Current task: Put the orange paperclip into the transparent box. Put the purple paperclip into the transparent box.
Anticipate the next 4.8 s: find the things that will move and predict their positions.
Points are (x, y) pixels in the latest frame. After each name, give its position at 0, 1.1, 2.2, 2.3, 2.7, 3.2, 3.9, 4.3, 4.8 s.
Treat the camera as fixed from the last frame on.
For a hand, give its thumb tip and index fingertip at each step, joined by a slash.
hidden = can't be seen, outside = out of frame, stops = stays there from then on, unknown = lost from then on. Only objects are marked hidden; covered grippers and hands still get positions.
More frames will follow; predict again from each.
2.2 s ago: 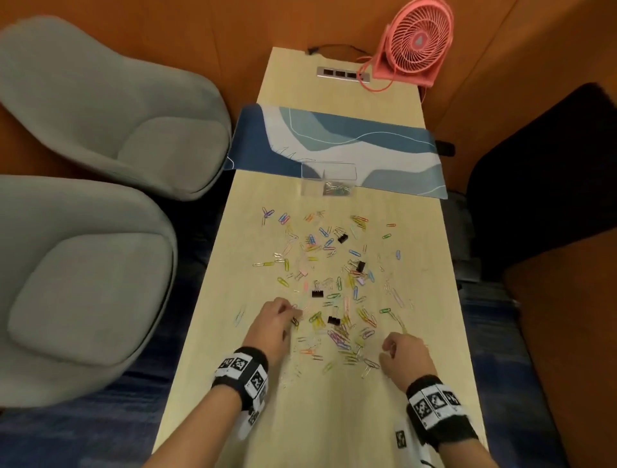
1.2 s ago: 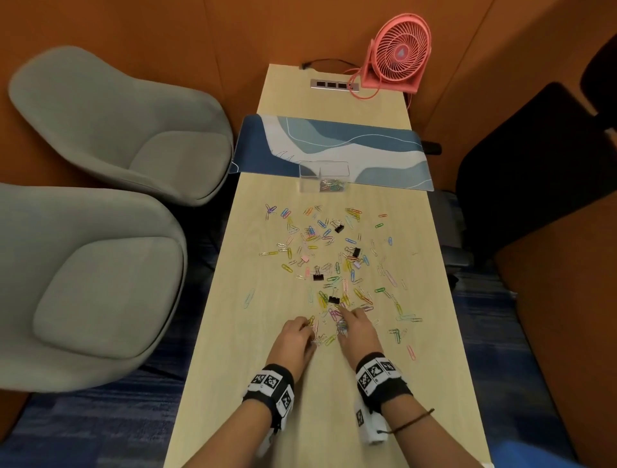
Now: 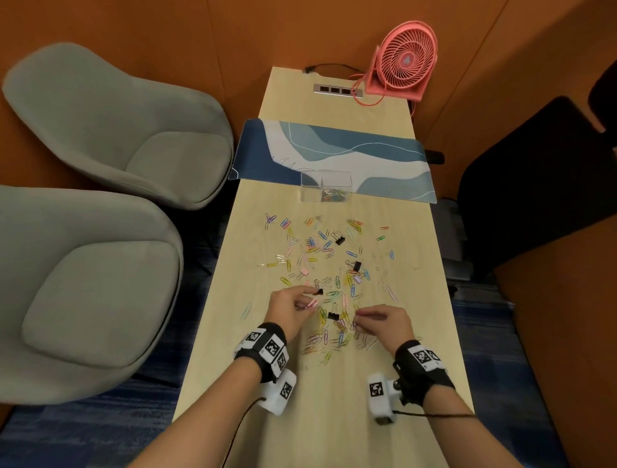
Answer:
small bunch of pastel paperclips: (311, 304) (340, 176) hidden hidden hidden hidden hidden hidden hidden
small bunch of pink and purple paperclips: (356, 322) (365, 166) hidden hidden hidden hidden hidden hidden hidden
left hand: (317, 310)/(320, 295) (341, 176)/(342, 173) (315, 180)/(320, 176) (316, 183)/(321, 179) (322, 238)/(329, 236) (310, 361)/(309, 335) (317, 354)/(321, 331) (302, 345)/(309, 344) (298, 328)/(304, 323)
right hand: (356, 323)/(358, 317) (369, 164)/(371, 161) (342, 179)/(332, 179) (342, 178)/(331, 177) (347, 211)/(339, 210) (325, 356)/(326, 333) (322, 364)/(334, 332) (340, 384)/(329, 369) (337, 340)/(330, 341)

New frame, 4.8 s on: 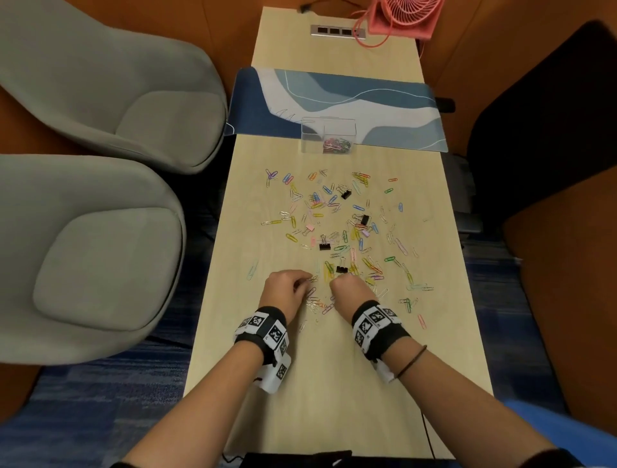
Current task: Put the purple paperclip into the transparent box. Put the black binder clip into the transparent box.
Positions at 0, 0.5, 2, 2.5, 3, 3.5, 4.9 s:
left hand: (307, 282)/(312, 277) (313, 222)/(316, 215) (324, 119)/(329, 115) (314, 164)/(317, 160) (260, 262)/(259, 253) (313, 333)/(308, 291) (310, 293)/(312, 293)
right hand: (346, 292)/(339, 295) (371, 220)/(370, 215) (342, 117)/(340, 116) (344, 117)/(341, 116) (369, 280)/(363, 281) (401, 306)/(400, 286) (351, 306)/(342, 305)

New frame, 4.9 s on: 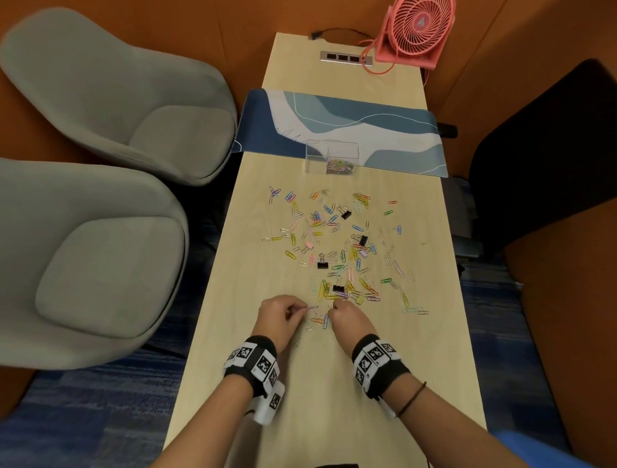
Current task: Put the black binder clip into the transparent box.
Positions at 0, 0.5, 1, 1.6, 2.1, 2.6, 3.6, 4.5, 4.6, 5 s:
small bunch of pink and silver paperclips: (311, 308) (305, 268) (323, 161) (351, 144) hidden hidden hidden hidden hidden hidden
small bunch of green and yellow paperclips: hidden (349, 289) (388, 169) (373, 131) (360, 139) hidden hidden hidden hidden hidden
left hand: (305, 311)/(308, 312) (301, 270)/(302, 269) (320, 164)/(319, 161) (347, 145)/(348, 143) (342, 145)/(345, 140) (333, 158)/(336, 153) (319, 330)/(321, 299) (325, 333)/(330, 322) (324, 331)/(326, 328) (322, 320)/(323, 321)
right hand: (345, 326)/(337, 325) (351, 287)/(352, 280) (394, 164)/(388, 164) (377, 130)/(378, 123) (362, 137)/(362, 125) (345, 146)/(343, 145) (386, 316)/(371, 304) (369, 352)/(371, 322) (369, 352)/(374, 322) (360, 345)/(356, 341)

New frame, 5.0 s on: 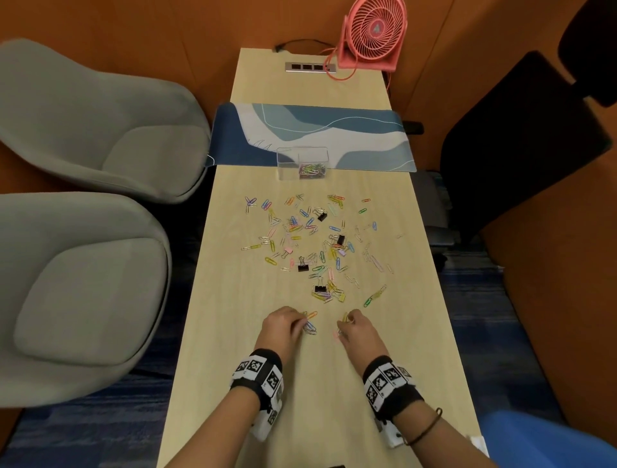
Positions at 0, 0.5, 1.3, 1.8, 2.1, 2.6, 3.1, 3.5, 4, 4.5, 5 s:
small bunch of yellow and silver paperclips: (301, 310) (294, 305) (305, 192) (316, 146) (319, 157) hidden hidden hidden hidden hidden hidden
small bunch of pink and yellow paperclips: (345, 318) (347, 272) (351, 189) (349, 135) (340, 141) (323, 139) hidden hidden hidden hidden hidden
left hand: (305, 321)/(307, 322) (292, 311)/(293, 309) (304, 194)/(301, 190) (317, 146)/(318, 143) (316, 152)/(317, 150) (309, 143)/(310, 145) (301, 161)/(302, 162) (308, 246)/(309, 244) (287, 359)/(285, 316) (309, 338)/(315, 311) (305, 329)/(310, 327)
right hand: (346, 342)/(342, 338) (339, 322)/(336, 325) (357, 185)/(357, 184) (349, 137)/(351, 137) (343, 142)/(346, 141) (324, 144)/(322, 142) (319, 150)/(310, 149) (344, 221)/(340, 224) (352, 331)/(348, 318) (339, 356)/(329, 339) (334, 321)/(329, 322)

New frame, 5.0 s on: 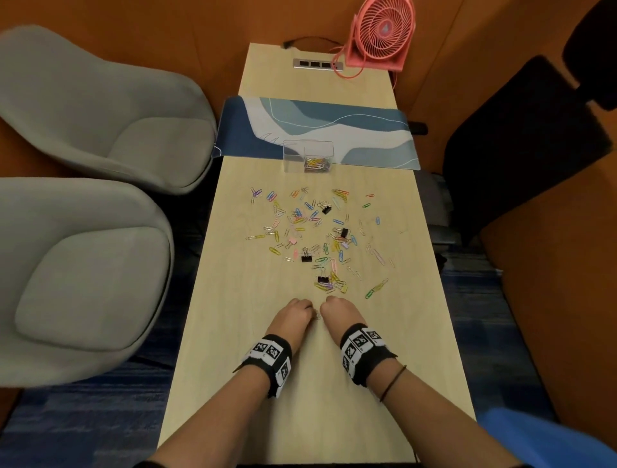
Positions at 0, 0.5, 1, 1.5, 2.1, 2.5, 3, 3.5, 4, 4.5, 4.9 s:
small bunch of mixed-color paperclips: hidden hidden hidden (315, 304) (319, 309) (315, 236) (311, 147) (321, 147) hidden hidden hidden
pink paperclip: (336, 327) (336, 327) (336, 327) (335, 328) (338, 253) (340, 205) (342, 148) (337, 133) (326, 139) hidden hidden
left hand: (308, 317)/(312, 316) (307, 311)/(311, 309) (311, 306)/(314, 307) (300, 307)/(309, 291) (317, 307)/(315, 303) (317, 294)/(314, 293) (312, 151)/(307, 154) (322, 147)/(320, 147) (317, 138)/(319, 135) (303, 157)/(307, 155) (294, 237)/(298, 236)
right hand: (336, 310)/(331, 312) (341, 291)/(337, 293) (352, 325)/(348, 324) (340, 337)/(345, 331) (331, 325)/(338, 328) (339, 289)/(342, 293) (344, 141)/(347, 147) (338, 128)/(342, 133) (327, 134)/(330, 137) (314, 144)/(313, 139) (358, 225)/(357, 225)

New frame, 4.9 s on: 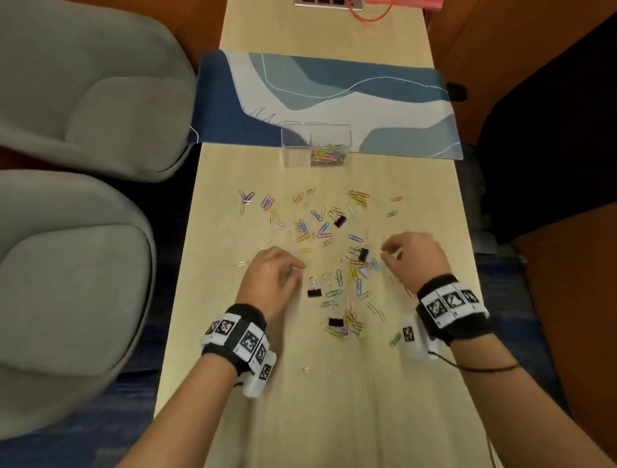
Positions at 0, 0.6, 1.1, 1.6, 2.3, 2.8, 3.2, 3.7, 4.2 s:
black binder clip: (335, 322) (336, 329) (324, 326) (318, 322) stops
small bunch of multicolored paperclips: hidden hidden hidden hidden hidden hidden (332, 312) (335, 168) (329, 131)
small bunch of green paperclips: hidden hidden hidden (377, 350) hidden hidden (405, 325) (402, 172) (359, 111)
left hand: (299, 272)/(303, 271) (327, 345)/(331, 326) (319, 334)/(326, 323) (343, 345)/(352, 328) (337, 356)/(342, 336) (323, 342)/(326, 340) (329, 316)/(331, 313) (335, 171)/(338, 169) (324, 131)/(327, 127)
right hand: (384, 252)/(382, 251) (392, 368)/(380, 349) (383, 339)/(356, 304) (380, 356)/(378, 322) (389, 356)/(376, 348) (384, 355)/(379, 346) (404, 320)/(406, 305) (402, 168)/(406, 155) (365, 109)/(357, 104)

